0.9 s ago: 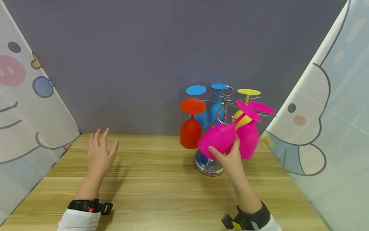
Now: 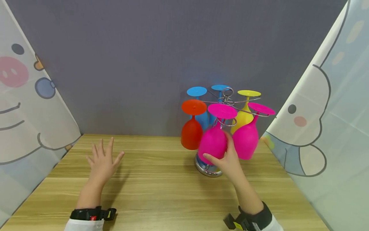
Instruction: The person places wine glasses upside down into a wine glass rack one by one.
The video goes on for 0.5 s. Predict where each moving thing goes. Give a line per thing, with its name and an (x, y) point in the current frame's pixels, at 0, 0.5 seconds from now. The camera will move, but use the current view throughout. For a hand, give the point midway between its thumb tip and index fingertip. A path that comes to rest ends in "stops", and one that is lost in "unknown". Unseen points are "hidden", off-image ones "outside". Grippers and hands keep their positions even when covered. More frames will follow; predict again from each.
left hand: (112, 145) (119, 148)

